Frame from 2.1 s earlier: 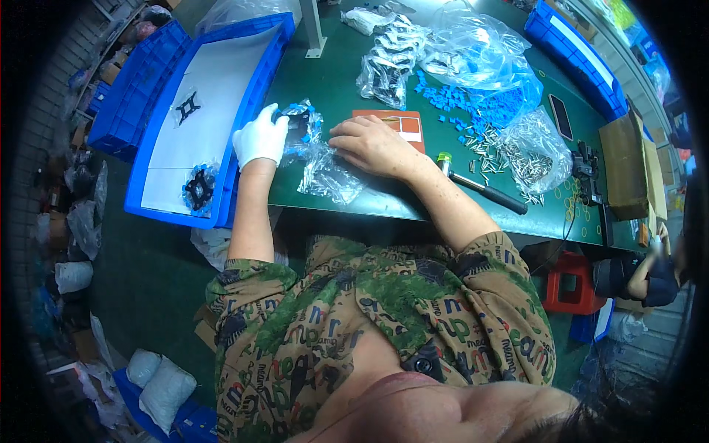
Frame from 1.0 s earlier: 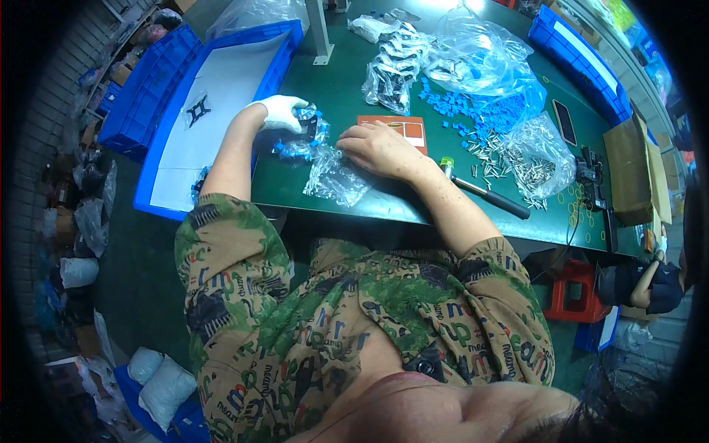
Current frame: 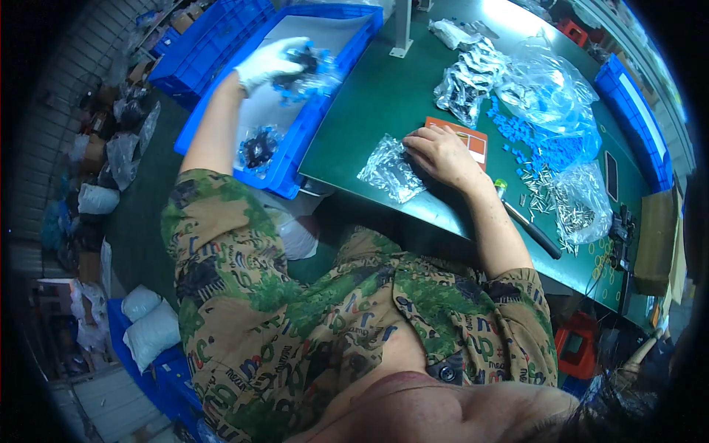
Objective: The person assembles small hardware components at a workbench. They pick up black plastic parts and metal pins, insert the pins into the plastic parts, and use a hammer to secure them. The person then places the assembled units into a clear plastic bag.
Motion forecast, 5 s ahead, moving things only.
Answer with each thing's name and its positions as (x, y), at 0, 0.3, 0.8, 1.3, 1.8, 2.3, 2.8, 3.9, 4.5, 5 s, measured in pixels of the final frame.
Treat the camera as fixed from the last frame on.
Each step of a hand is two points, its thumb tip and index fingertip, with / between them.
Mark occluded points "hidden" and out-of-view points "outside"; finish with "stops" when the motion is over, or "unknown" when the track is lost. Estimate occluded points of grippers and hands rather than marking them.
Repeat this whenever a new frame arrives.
stack of black plates with blue caps: (304, 73) (214, 123) (226, 142) stops
small clear plastic bag: (392, 169) (392, 169) (392, 169) (392, 169) (385, 169) (381, 180) (376, 159) hidden hidden hidden
black X-shaped plate: hidden hidden hidden hidden hidden hidden (358, 152) (385, 204) (446, 243) (453, 238)
left hand: (295, 75)/(300, 46) (214, 120)/(217, 100) (223, 142)/(229, 123) (220, 144)/(222, 129) (327, 186)/(334, 174) (362, 161)/(379, 157) (355, 154)/(356, 140) (377, 196)/(385, 181) (446, 231)/(454, 224) (455, 230)/(462, 225)
right hand: (413, 154)/(405, 144) (410, 155)/(404, 144) (411, 157)/(406, 146) (405, 154)/(405, 142) (395, 165)/(397, 159) (387, 186)/(378, 172) (392, 145)/(394, 149) (544, 135)/(545, 127) (536, 219)/(530, 208) (529, 213)/(527, 204)

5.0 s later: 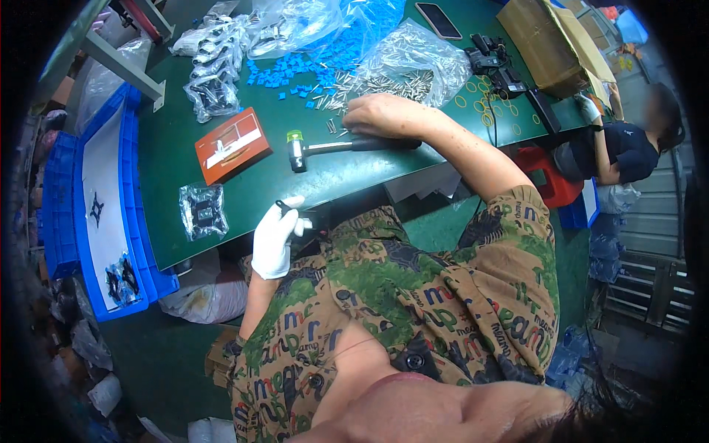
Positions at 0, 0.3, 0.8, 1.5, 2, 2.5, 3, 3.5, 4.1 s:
black X-shaped plate: (299, 218) (298, 218) (304, 212) (304, 205) (306, 204) (318, 239) (318, 245) (307, 241) (310, 249)
metal pin: hidden hidden hidden (327, 163) (306, 186) (308, 225) (310, 229) (297, 220) (305, 226)
left hand: (292, 211)/(301, 199) (292, 210)/(301, 199) (299, 205)/(308, 194) (307, 197)/(308, 186) (312, 197)/(309, 190) (312, 234)/(323, 232) (312, 238)/(320, 242) (302, 234)/(308, 237) (306, 241)/(314, 241)
right hand: (359, 131)/(351, 125) (358, 130)/(353, 124) (356, 136)/(347, 133) (333, 163)/(325, 162) (311, 191)/(306, 186) (318, 221)/(304, 213) (316, 228)/(304, 219) (321, 170)/(311, 160) (287, 89)/(286, 83)

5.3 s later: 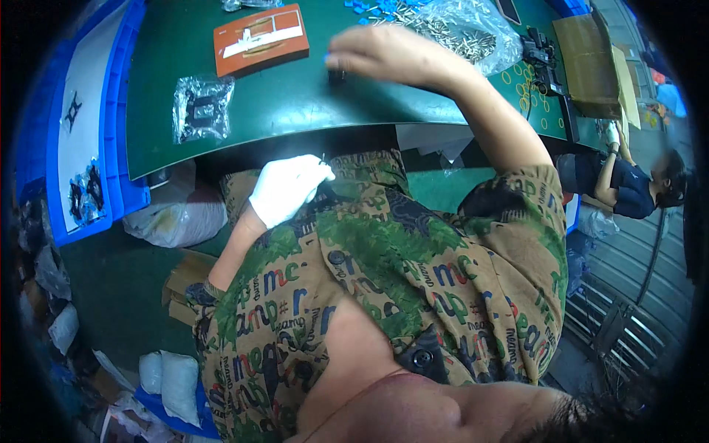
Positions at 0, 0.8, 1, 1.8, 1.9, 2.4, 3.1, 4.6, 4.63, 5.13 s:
black X-shaped plate: (323, 188) (334, 192) (334, 196) (308, 153) (320, 160) (327, 167) (325, 134) (326, 149) (325, 150) (321, 168)
small blue plastic cap: (328, 59) (332, 167) (332, 171) (286, 143) (291, 162) hidden hidden hidden hidden hidden
metal pin: hidden hidden hidden hidden hidden hidden (326, 114) hidden hidden (312, 151)
left hand: (323, 173)/(325, 181) (334, 182)/(332, 188) (333, 185)/(333, 189) (283, 156)/(310, 140) (282, 160)/(311, 157) (322, 171)/(330, 147) (320, 139)/(318, 130) (314, 142)/(320, 145) (314, 142)/(320, 146) (313, 163)/(323, 166)
right hand: (334, 66)/(336, 58) (339, 170)/(347, 169) (337, 177)/(352, 175) (420, 41)/(415, 32) (422, 42)/(418, 32) (409, 42)/(412, 36) (334, 114)/(318, 103) (329, 132)/(309, 125) (329, 132)/(309, 125) (326, 150)/(309, 141)

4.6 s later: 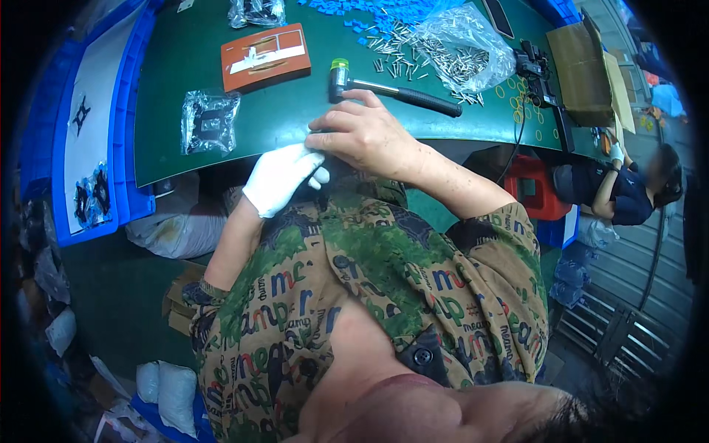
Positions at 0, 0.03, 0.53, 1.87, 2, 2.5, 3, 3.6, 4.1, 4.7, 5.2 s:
black X-shaped plate: (327, 164) (327, 164) (323, 182) (313, 189) (312, 189) (315, 189) (317, 191) (331, 198) (332, 205) (312, 204) (306, 162)
small blue plastic cap: hidden hidden hidden hidden (365, 40) hidden hidden (322, 173) (324, 182) hidden hidden
left hand: (316, 156)/(322, 159) (316, 157)/(321, 161) (315, 177)/(324, 180) (313, 176)/(322, 177) (311, 176)/(321, 176) (315, 176)/(323, 178) (315, 181)/(324, 184) (323, 186)/(327, 192) (326, 192)/(324, 202) (300, 196)/(312, 194) (292, 155)/(303, 147)
right hand: (331, 148)/(312, 141) (330, 148)/(311, 140) (327, 164)/(311, 156) (371, 43)/(369, 38) (371, 42)/(367, 38) (350, 45)/(369, 42) (348, 68)/(352, 61) (329, 177)/(336, 170) (326, 186)/(340, 180) (325, 206)/(336, 195) (377, 42)/(379, 28)

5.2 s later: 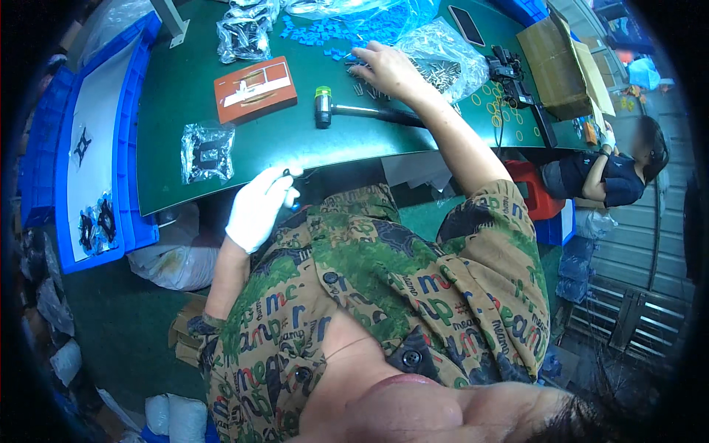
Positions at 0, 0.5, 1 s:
left hand: (285, 180)/(295, 172) (295, 169)/(306, 166) (297, 172)/(308, 171)
right hand: (356, 67)/(357, 53) (345, 67)/(344, 62) (353, 52)/(352, 47)

